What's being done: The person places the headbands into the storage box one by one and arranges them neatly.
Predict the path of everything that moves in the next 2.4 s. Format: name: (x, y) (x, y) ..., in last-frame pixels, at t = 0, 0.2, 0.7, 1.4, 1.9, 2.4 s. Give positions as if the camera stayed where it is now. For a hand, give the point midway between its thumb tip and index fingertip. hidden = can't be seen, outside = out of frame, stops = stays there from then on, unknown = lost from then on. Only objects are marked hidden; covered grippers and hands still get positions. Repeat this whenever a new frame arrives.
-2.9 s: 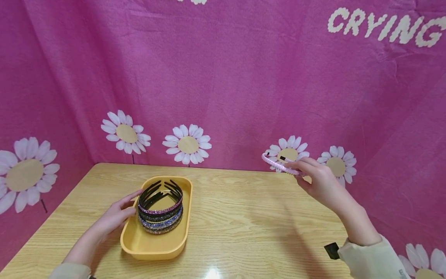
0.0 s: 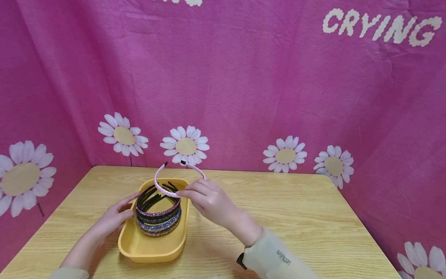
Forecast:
light pink headband: (178, 183) (170, 188) (161, 193) (158, 200) stops
right hand: (188, 191) (180, 196) (169, 201) (165, 205) (165, 209) (169, 204)

